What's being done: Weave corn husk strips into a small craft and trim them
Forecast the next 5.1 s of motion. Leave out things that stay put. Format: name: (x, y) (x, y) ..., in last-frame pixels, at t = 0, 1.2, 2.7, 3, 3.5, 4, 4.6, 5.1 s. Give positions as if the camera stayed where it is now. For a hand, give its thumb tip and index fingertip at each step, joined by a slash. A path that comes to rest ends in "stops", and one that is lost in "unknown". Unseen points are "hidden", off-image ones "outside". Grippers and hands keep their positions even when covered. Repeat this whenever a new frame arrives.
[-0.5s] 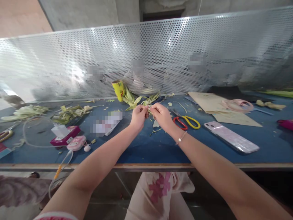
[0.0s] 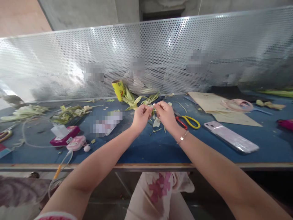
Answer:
left hand: (154, 106)/(150, 112) (153, 105)/(148, 111) (152, 107)/(149, 111) (152, 109)/(148, 112) (148, 108)/(147, 112) (152, 106)/(148, 112) (147, 105)/(144, 111) (150, 106)/(146, 111)
right hand: (154, 104)/(157, 110) (155, 103)/(155, 107) (151, 108)/(155, 110) (152, 111)/(154, 112) (150, 108)/(154, 113) (153, 107)/(155, 111) (149, 107)/(151, 110) (152, 106)/(154, 109)

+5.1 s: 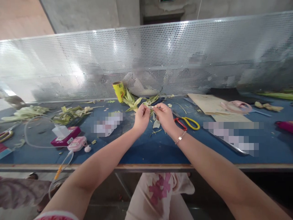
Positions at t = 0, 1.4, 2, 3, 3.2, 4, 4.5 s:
woven corn husk craft: (150, 108) (156, 111) (155, 112) (153, 111) (151, 111) stops
left hand: (151, 107)/(147, 112) (159, 116)/(157, 116) (159, 113)/(155, 116) (153, 109)/(153, 113) (150, 109)/(150, 114) (149, 107)/(148, 110) (150, 109)/(148, 110)
right hand: (153, 107)/(155, 110) (158, 106)/(164, 108) (157, 105)/(162, 107) (153, 111)/(156, 112) (151, 114)/(153, 111) stops

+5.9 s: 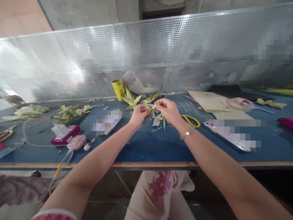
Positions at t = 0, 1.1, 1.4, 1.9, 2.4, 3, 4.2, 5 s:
left hand: (153, 109)/(146, 108) (151, 111)/(145, 108) (151, 113)/(146, 108) (151, 112)/(147, 109) (154, 111)/(150, 117) (155, 118)/(152, 119) (149, 110)/(145, 109) (141, 112)/(146, 109)
right hand: (155, 106)/(155, 105) (154, 110)/(155, 109) (154, 109)/(156, 108) (153, 113)/(153, 111) (154, 113)/(154, 110) (154, 115)/(154, 113) (153, 110)/(152, 111) (157, 113)/(154, 112)

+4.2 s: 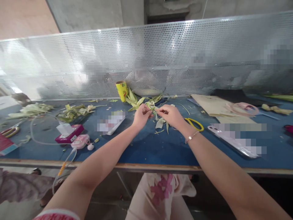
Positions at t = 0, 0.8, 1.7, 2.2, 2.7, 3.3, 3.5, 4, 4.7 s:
pale corn husk piece: (160, 123) (160, 123) (158, 123) (161, 108) (156, 111) (157, 114) (158, 114) (156, 117) (155, 118)
left hand: (152, 111)/(149, 110) (144, 114)/(149, 111) (146, 115)/(149, 114) (158, 115)/(157, 108) (158, 112)/(153, 113) (160, 116)/(155, 114) (159, 115)/(155, 114) (154, 111)/(153, 111) (153, 111)/(152, 111)
right hand: (157, 112)/(155, 113) (160, 115)/(157, 114) (162, 119)/(161, 120) (157, 114)/(156, 113) (156, 112)/(157, 113) (158, 109)/(160, 109) (158, 109)/(160, 108) (157, 111)/(156, 110) (156, 112)/(155, 110)

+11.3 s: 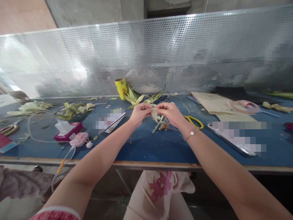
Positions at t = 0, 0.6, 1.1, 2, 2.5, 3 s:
pale corn husk piece: (155, 115) (156, 116) (155, 115) (158, 116) (165, 111) (166, 111)
left hand: (155, 109)/(151, 108) (156, 110)/(152, 110) (154, 111)/(152, 109) (155, 114)/(154, 111) (146, 107)/(145, 106) (146, 107)/(144, 105)
right hand: (154, 110)/(155, 109) (155, 110)/(156, 109) (155, 110)/(155, 109) (158, 109)/(156, 106) (181, 122)/(184, 115) (181, 118)/(182, 115)

